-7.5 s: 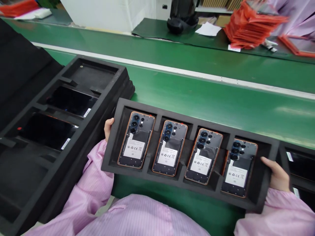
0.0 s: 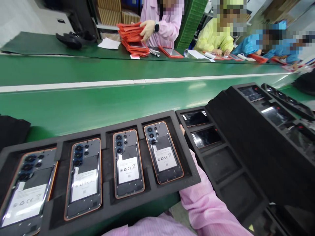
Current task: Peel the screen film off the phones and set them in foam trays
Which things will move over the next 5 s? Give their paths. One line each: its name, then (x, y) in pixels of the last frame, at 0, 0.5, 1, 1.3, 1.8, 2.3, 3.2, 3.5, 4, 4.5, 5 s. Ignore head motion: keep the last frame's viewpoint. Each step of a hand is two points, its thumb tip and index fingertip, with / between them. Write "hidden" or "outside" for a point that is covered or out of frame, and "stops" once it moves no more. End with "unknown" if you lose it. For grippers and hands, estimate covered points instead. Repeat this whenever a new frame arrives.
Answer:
black foam tray: hidden (98, 168) (99, 161) stops
orange-framed phone: hidden (72, 172) (82, 167) (80, 168) (67, 171) (60, 176) (78, 165) (85, 161) (84, 168) (88, 163) (93, 159)
orange-framed phone: hidden (112, 154) (114, 152) (114, 152) (114, 152) (113, 154) (105, 152) (97, 155) (98, 161) (100, 157) (104, 154)
orange-framed phone: hidden (141, 142) (144, 139) (144, 139) (143, 141) (118, 150) (114, 146) (108, 149) (109, 156) (110, 152) (112, 150)
orange-framed phone: hidden (161, 134) (162, 130) (147, 134) (141, 139) (113, 151) (109, 148) (101, 153) (102, 159) (106, 154) (108, 152)

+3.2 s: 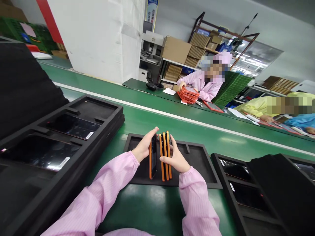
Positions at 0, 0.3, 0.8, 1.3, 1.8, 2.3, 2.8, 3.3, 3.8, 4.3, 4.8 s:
orange-framed phone: (153, 156) (157, 156) (157, 159) (154, 159) (155, 158) (167, 162) stops
orange-framed phone: (162, 157) (160, 156) (160, 161) (157, 159) (159, 159) (171, 163) (168, 164) stops
orange-framed phone: (166, 157) (164, 156) (164, 162) (161, 159) (162, 160) (174, 163) (171, 165) stops
orange-framed phone: (169, 155) (167, 156) (168, 160) (165, 158) (166, 158) (178, 161) (176, 163) stops
left hand: (158, 127)/(160, 131) (162, 129)/(165, 133) (165, 134)/(166, 135) (161, 136)/(162, 138) (161, 140)/(160, 135) (168, 184)/(186, 171) (174, 178)/(181, 152) (173, 179)/(173, 141) (174, 184)/(174, 147) (174, 185)/(174, 148) (175, 182)/(174, 147)
right hand: (160, 157)/(170, 136) (158, 158)/(167, 136) (158, 160)/(164, 141) (164, 151)/(163, 140) (156, 158)/(159, 141) unknown

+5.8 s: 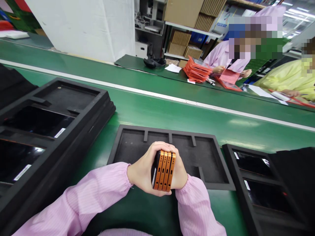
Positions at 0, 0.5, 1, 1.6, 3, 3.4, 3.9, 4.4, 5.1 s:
orange-framed phone: (158, 170) (159, 168) (159, 167) (160, 167) (166, 166) (158, 160) (150, 161) (150, 158) (151, 157)
orange-framed phone: (163, 170) (163, 169) (164, 168) (165, 167) (170, 165) (163, 160) (155, 161) (155, 158) (155, 158)
orange-framed phone: (167, 171) (167, 169) (168, 169) (169, 168) (174, 166) (167, 161) (160, 162) (160, 159) (160, 159)
orange-framed phone: (171, 172) (171, 170) (172, 169) (173, 169) (177, 166) (172, 162) (165, 163) (165, 160) (164, 160)
left hand: (171, 198)/(172, 152) (171, 196)/(172, 150) (173, 195)/(174, 150) (173, 195)/(174, 148) (172, 200)/(182, 165) (163, 154)/(163, 131) (155, 144)/(160, 131) (154, 135)/(161, 132) (156, 134)/(161, 132)
right hand: (152, 179)/(163, 148) (153, 178)/(164, 147) (153, 177)/(164, 147) (154, 176)/(164, 146) (168, 153)/(160, 154) (162, 152)/(167, 130) (158, 152)/(165, 131) (170, 137)/(156, 133) (170, 138)/(156, 134)

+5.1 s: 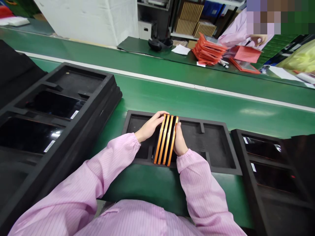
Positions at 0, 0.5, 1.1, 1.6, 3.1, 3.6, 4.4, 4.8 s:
left hand: (165, 117)/(169, 115) (165, 118)/(170, 115) (162, 132)/(170, 115) (165, 139)/(171, 116) (169, 139)/(172, 117) (167, 131)/(173, 119) (169, 132)/(170, 118) (167, 138)/(171, 118)
right hand: (179, 121)/(164, 118) (180, 123)/(170, 115) (175, 133)/(174, 115) (176, 139)/(174, 115) (171, 135)/(174, 116) (173, 131)/(175, 117) (176, 131)/(174, 117) (175, 136)/(175, 117)

